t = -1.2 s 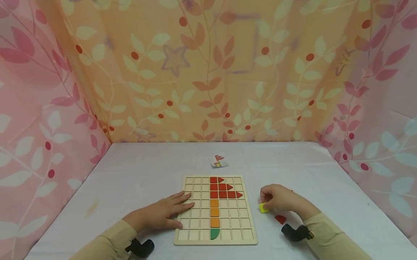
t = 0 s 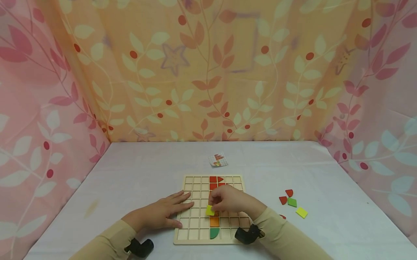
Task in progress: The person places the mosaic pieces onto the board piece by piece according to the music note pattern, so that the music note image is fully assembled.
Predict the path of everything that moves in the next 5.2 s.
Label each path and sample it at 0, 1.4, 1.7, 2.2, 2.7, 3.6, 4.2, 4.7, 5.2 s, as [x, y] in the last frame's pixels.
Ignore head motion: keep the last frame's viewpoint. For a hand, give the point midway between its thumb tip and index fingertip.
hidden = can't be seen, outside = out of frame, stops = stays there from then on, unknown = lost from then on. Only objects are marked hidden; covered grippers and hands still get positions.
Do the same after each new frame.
yellow square tile: [210, 211] [204, 234] stops
light green square tile: [292, 202] [292, 202] [292, 202] [292, 202] [292, 202] [291, 201] [284, 198] [242, 198] [216, 205]
right hand: [210, 211] [203, 233] [203, 232] [217, 221] [258, 204] [293, 203] [285, 198] [242, 197] [215, 204]

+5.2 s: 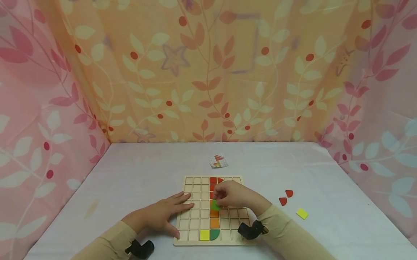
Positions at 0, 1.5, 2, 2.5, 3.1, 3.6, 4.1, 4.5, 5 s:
light green square tile: [216, 206] [205, 224] stops
red quarter-circle tile: [289, 194] [289, 194] [289, 194] [289, 194] [289, 193] [289, 194] [288, 192] [286, 193] [264, 190]
right hand: [215, 205] [207, 218] [237, 197] [277, 189] [291, 193] [291, 195] [289, 195] [286, 194] [262, 191]

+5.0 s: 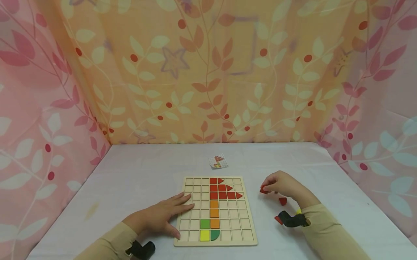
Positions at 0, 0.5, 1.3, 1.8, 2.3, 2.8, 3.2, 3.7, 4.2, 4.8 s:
red quarter-circle tile: [264, 190] [224, 204] [206, 213] stops
right hand: [262, 191] [223, 203] [203, 212] [202, 214] [204, 214] [224, 199] [252, 194] [280, 202] [285, 205] [277, 206]

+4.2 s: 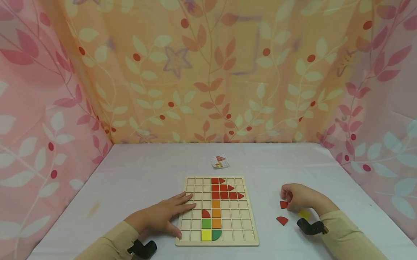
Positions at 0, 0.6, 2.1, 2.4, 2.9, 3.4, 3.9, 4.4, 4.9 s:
red quarter-circle tile: [283, 204] [277, 204] [223, 203] [208, 208] [197, 213] stops
right hand: [287, 206] [279, 207] [221, 203] [207, 208] [197, 212] [196, 214] [197, 213] [195, 215] [210, 205]

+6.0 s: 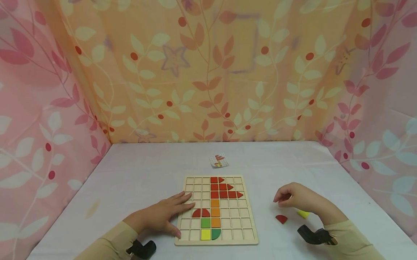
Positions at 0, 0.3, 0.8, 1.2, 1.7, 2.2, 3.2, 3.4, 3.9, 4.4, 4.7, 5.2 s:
yellow square tile: [302, 213] [302, 213] [302, 212] [296, 210] [252, 200] [210, 213] [195, 221] stops
right hand: [277, 206] [293, 208] [305, 215] [298, 210] [253, 200] [211, 213] [194, 221] [194, 222] [197, 220] [225, 202] [245, 200] [277, 209]

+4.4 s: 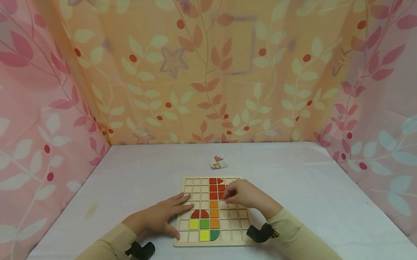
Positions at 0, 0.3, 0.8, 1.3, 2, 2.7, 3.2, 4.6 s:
red quarter-circle tile: [280, 219] [280, 219] [280, 219] [278, 217] [270, 211] [230, 207] [206, 217] hidden
right hand: [224, 203] [243, 200] [275, 210] [281, 221] [270, 215] [228, 213] [205, 219] unknown

